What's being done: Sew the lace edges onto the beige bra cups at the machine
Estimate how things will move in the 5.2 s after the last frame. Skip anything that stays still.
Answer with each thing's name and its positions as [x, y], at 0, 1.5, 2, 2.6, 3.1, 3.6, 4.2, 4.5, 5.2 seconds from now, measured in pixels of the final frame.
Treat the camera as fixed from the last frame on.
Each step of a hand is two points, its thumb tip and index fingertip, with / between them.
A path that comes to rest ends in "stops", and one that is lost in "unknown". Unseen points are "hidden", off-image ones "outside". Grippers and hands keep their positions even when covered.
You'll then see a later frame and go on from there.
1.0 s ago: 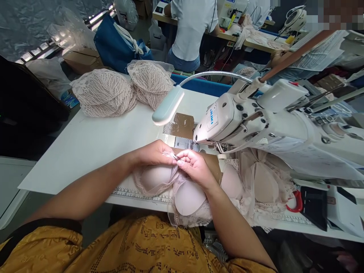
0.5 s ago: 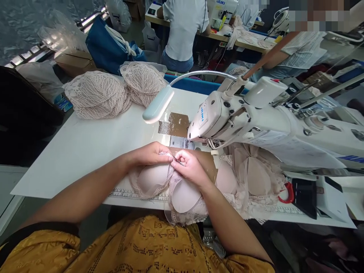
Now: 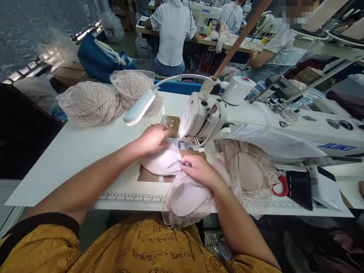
beige lace bra cup: [163, 160] [162, 143] [161, 142] [158, 143] [106, 177] [88, 101] [84, 98] stops
beige lace bra cup: [187, 199] [187, 199] [187, 199] [187, 198] [141, 172] [128, 88] [131, 84] stops
metal thread snips: [185, 163] [181, 162] [180, 161] [204, 187] [148, 153] [174, 162] [203, 171] [247, 179] [247, 232]
left hand: [166, 143]/[167, 142] [175, 151]/[179, 147] [174, 150]/[178, 146] [167, 149]/[170, 144] [105, 160]/[104, 163] [86, 99]/[85, 87] [102, 137]/[106, 123] [136, 167]/[145, 154] [246, 195]/[233, 193]
right hand: [182, 165]/[183, 169] [185, 163]/[178, 152] [185, 164]/[177, 152] [199, 188]/[203, 192] [145, 155]/[142, 156] [135, 95]/[131, 87] [200, 169]/[195, 166] [244, 177]/[244, 171] [233, 218]/[226, 213]

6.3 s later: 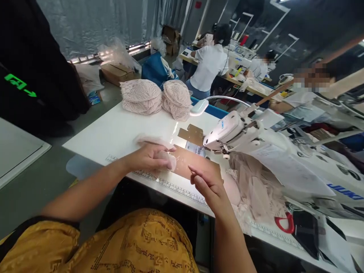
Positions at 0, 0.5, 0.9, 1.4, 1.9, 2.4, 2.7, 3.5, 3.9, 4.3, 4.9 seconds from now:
beige lace bra cup: [166, 162] [164, 169] [167, 175] [177, 196] [334, 263] [182, 189] [181, 193] [182, 192] [174, 190] [169, 188] [171, 171]
beige lace bra cup: [152, 144] [159, 146] [159, 146] [173, 147] [140, 138] [134, 139] stops
metal thread snips: [195, 173] [175, 161] [215, 181] [219, 188] stops
left hand: [169, 163]/[173, 154] [169, 173]/[177, 162] [170, 175]/[180, 171] [175, 154]/[178, 145] [144, 147]/[144, 135] [163, 171]/[164, 170] [168, 208]/[183, 199] [184, 186]/[185, 187] [171, 181]/[178, 184] [157, 195]/[163, 189] [171, 184]/[176, 170]
right hand: [195, 176]/[187, 167] [174, 163]/[167, 161] [211, 178]/[211, 174] [186, 206]/[183, 201] [188, 209]/[188, 203] [210, 201]/[206, 204] [189, 189]/[190, 191] [184, 189]/[186, 174] [199, 195]/[182, 181] [180, 185]/[176, 183] [174, 177]/[173, 180]

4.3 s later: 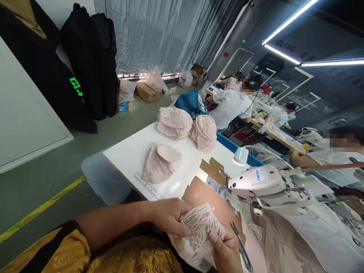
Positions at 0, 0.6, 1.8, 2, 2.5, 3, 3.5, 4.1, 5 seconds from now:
beige lace bra cup: [199, 234] [217, 214] [228, 229] [229, 229] [231, 229] [241, 232] [219, 181] [222, 191] [222, 184]
left hand: [188, 239]/[193, 233] [201, 229]/[204, 211] [207, 226]/[200, 225] [207, 228]/[202, 221] [212, 218]/[206, 220] [221, 224]/[214, 223] [211, 171]/[204, 171] [223, 210]/[215, 209] [221, 194]/[224, 194]
right hand: [211, 234]/[204, 227] [205, 221]/[202, 223] [212, 225]/[209, 229] [212, 223]/[211, 228] [215, 222]/[213, 214] [222, 220]/[220, 227] [243, 221]/[236, 216] [224, 212]/[216, 209] [225, 208]/[217, 195]

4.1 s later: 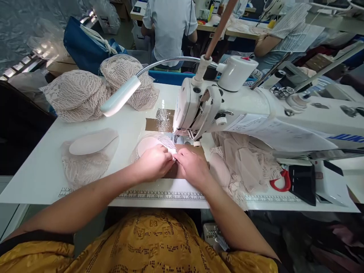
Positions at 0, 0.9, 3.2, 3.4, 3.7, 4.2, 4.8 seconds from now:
beige lace bra cup: [152, 149] [154, 143] [133, 145] [121, 147] [89, 152] stops
beige lace bra cup: [89, 155] [89, 155] [180, 196] [165, 188] [143, 176] [140, 191] [159, 198]
left hand: [173, 160]/[168, 163] [170, 146]/[176, 142] [143, 166]/[145, 152] [126, 170]/[128, 155] [129, 209]/[137, 178] unknown
right hand: [179, 160]/[174, 160] [181, 154]/[173, 146] [194, 198]/[191, 180] unknown

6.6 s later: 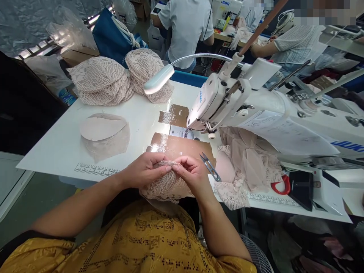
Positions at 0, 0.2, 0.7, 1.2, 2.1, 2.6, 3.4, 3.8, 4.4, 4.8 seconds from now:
beige lace bra cup: [166, 184] [166, 182] [162, 165] [163, 135] [166, 130] [165, 128] [168, 161] [170, 163] [167, 151] [162, 143]
left hand: [171, 169]/[169, 172] [173, 169]/[171, 173] [153, 136]/[149, 142] [181, 146]/[177, 150] [183, 139]/[186, 138] [182, 136]/[187, 133] [177, 154]/[182, 154] [183, 152]/[187, 146] [174, 143]/[185, 137] [181, 153]/[175, 153]
right hand: [172, 166]/[173, 165] [174, 166]/[176, 169] [187, 156]/[185, 156] [196, 146]/[188, 145] [192, 146]/[184, 140] [192, 147]/[184, 140] [192, 146]/[184, 142] [193, 148]/[185, 142] [191, 145]/[185, 140] [193, 146]/[186, 144]

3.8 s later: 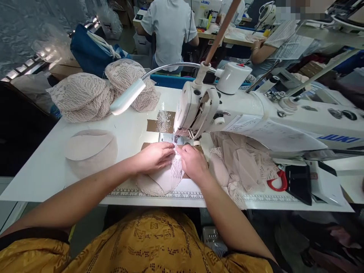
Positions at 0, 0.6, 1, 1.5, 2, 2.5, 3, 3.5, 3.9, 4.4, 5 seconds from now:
beige lace bra cup: [161, 173] [158, 161] [150, 153] [150, 153] [153, 160] [150, 153] stops
left hand: [172, 161]/[176, 154] [163, 152]/[174, 143] [170, 163]/[165, 162] [167, 161]/[162, 164] [160, 152]/[156, 157] [168, 167]/[172, 165] [172, 168]/[177, 165] [171, 166]/[175, 163] [172, 168]/[176, 164] [168, 167]/[175, 164] [164, 157]/[174, 151]
right hand: [183, 155]/[175, 148] [181, 152]/[175, 147] [183, 153]/[176, 151] [175, 168]/[169, 162] [179, 170]/[173, 168] [179, 173]/[173, 167] [179, 173]/[173, 170] [180, 174]/[171, 170] [181, 174]/[172, 169] [183, 167]/[175, 163] [182, 168]/[174, 166]

